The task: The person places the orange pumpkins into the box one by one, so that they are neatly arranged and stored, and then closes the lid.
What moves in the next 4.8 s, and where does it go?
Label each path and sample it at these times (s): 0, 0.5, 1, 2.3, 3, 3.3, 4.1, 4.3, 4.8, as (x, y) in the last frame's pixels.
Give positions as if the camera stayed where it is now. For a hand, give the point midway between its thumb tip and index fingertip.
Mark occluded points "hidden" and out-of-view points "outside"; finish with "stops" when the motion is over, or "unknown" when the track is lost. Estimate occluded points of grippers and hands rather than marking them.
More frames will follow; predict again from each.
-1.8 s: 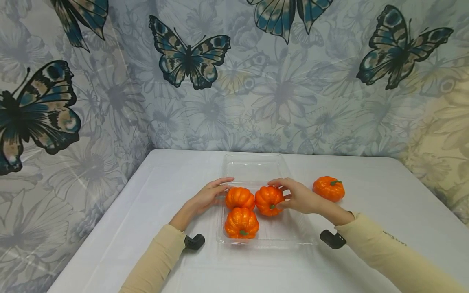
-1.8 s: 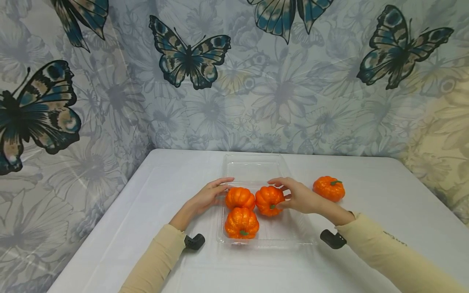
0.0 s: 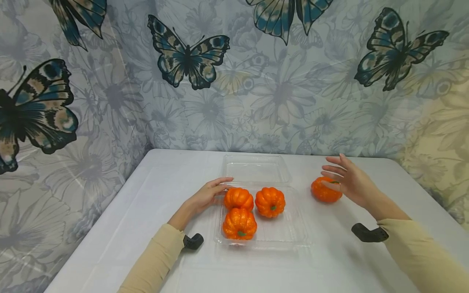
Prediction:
orange pumpkin: (326, 190) (326, 190) (326, 190) (323, 190) (324, 182) (322, 182) (310, 188) (305, 192) (296, 203)
right hand: (340, 159) (359, 167) (352, 179) (336, 183) (334, 176) (332, 176) (319, 184) (314, 189) (305, 200)

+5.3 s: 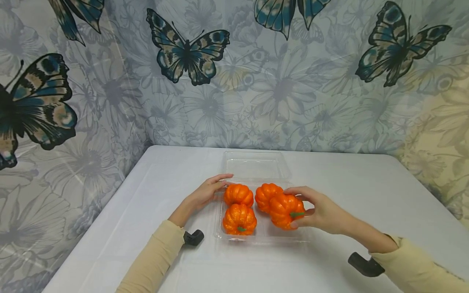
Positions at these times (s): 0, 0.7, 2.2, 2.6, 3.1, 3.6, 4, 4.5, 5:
orange pumpkin: (287, 212) (277, 220) stops
left hand: (235, 179) (236, 179) (236, 179) (234, 178) (226, 176) (229, 177) stops
right hand: (294, 210) (283, 223) (298, 178) (309, 167) (297, 178) (298, 176) (299, 177) (299, 181) (302, 185)

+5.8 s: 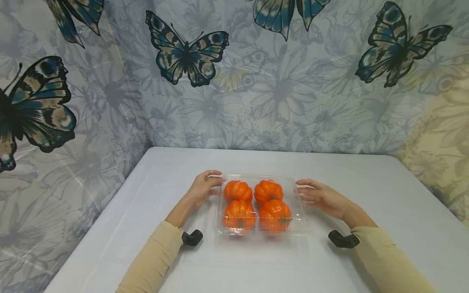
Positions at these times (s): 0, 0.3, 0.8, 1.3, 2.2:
orange pumpkin: (268, 191) (264, 182) stops
orange pumpkin: (275, 216) (272, 204) (269, 200) stops
clear plastic box with hinged lid: (260, 205) (259, 196) (257, 193) (256, 193) hidden
left hand: (228, 177) (224, 172) (224, 169) (222, 194) unknown
right hand: (305, 188) (303, 194) (304, 202) (305, 203) unknown

